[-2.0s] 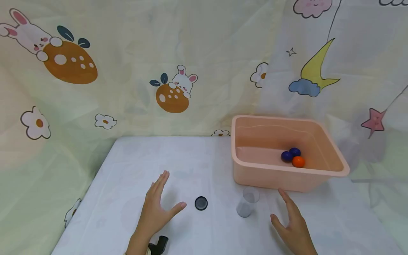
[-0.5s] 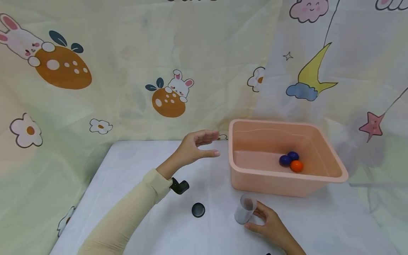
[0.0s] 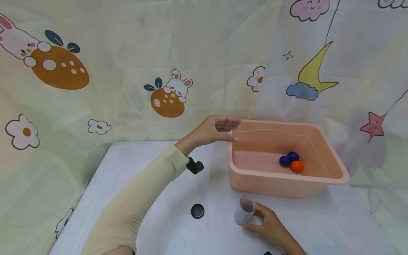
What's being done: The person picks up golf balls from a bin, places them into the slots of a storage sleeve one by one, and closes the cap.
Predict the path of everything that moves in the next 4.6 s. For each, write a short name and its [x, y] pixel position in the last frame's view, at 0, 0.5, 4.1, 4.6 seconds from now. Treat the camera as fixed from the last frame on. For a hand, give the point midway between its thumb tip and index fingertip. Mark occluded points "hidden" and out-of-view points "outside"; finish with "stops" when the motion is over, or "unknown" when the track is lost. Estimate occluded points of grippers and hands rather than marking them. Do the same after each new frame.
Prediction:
blue golf ball: [285, 161] [285, 161] hidden [284, 148]
clear plastic storage sleeve: [245, 210] [245, 210] [248, 210] [254, 208]
left hand: [240, 130] [272, 117] unknown
right hand: [245, 217] [245, 217] [246, 216] [253, 211]

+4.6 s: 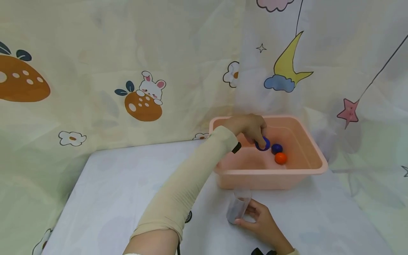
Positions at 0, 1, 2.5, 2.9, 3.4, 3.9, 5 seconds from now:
blue golf ball: [263, 144] [245, 150] [246, 209] [250, 213] [247, 214] [246, 212] [249, 214]
clear plastic storage sleeve: [238, 207] [247, 196] [246, 196] [249, 201] [247, 202] [246, 201] [249, 204]
left hand: [266, 144] [248, 152] [255, 156] [265, 139] [274, 135] [281, 146] [281, 154]
right hand: [238, 211] [247, 204] [248, 206] [251, 211] [249, 212] [247, 211] [250, 213]

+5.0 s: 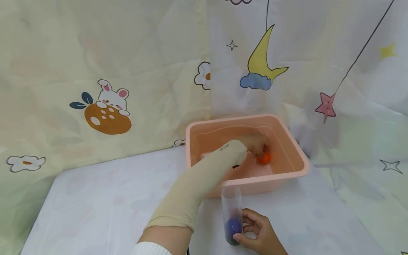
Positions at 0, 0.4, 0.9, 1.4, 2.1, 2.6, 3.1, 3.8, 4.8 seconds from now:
orange golf ball: [264, 158] [265, 159] [261, 165] [264, 162] [261, 157] [245, 159] [233, 165] [226, 184] [232, 211]
left hand: [264, 156] [267, 162] [261, 163] [265, 162] [269, 159] [252, 161] [242, 166] [235, 185] [244, 161]

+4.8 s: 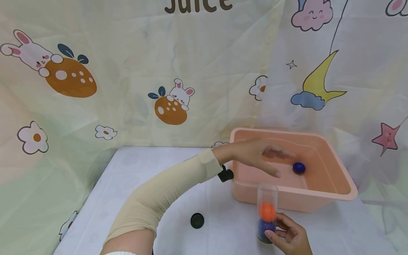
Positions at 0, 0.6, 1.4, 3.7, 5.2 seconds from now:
blue golf ball: [267, 227] [269, 228] [271, 230] [276, 232] [273, 230]
orange golf ball: [268, 212] [270, 213] [272, 215] [277, 218] [273, 216]
blue golf ball: [299, 168] [299, 168] [299, 168] hidden [281, 169]
clear plastic storage sleeve: [267, 214] [270, 215] [272, 217] [277, 219] [273, 216]
left hand: [289, 168] [297, 147] [304, 154] unknown

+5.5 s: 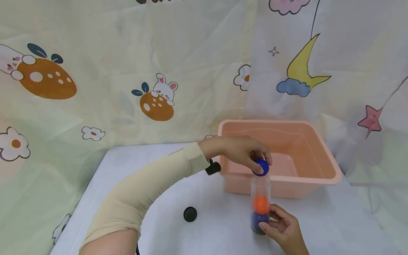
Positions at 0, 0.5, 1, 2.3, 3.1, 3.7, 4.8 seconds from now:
blue golf ball: [260, 219] [258, 219] [254, 219] [220, 219] [207, 200] [204, 200] hidden
orange golf ball: [261, 205] [258, 205] [254, 205] [221, 211] [207, 194] stops
blue golf ball: [261, 168] [257, 180] [254, 190] [222, 200] [208, 184] stops
clear plastic storage sleeve: [261, 205] [258, 206] [255, 206] [221, 209] [208, 191] stops
round black cap: [190, 214] [190, 214] [190, 214] [190, 214] [190, 214] [188, 210] [187, 184]
left hand: [268, 170] [265, 182] [259, 173] [190, 189] [193, 211] [191, 213] [192, 185]
right hand: [262, 215] [261, 216] [256, 215] [222, 216] [209, 195] stops

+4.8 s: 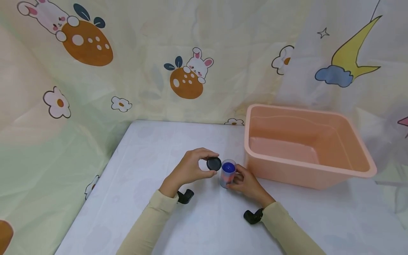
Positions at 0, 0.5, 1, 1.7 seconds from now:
round black cap: [214, 164] [221, 162] [229, 166] [229, 166]
left hand: [219, 165] [227, 165] [238, 170] [237, 171]

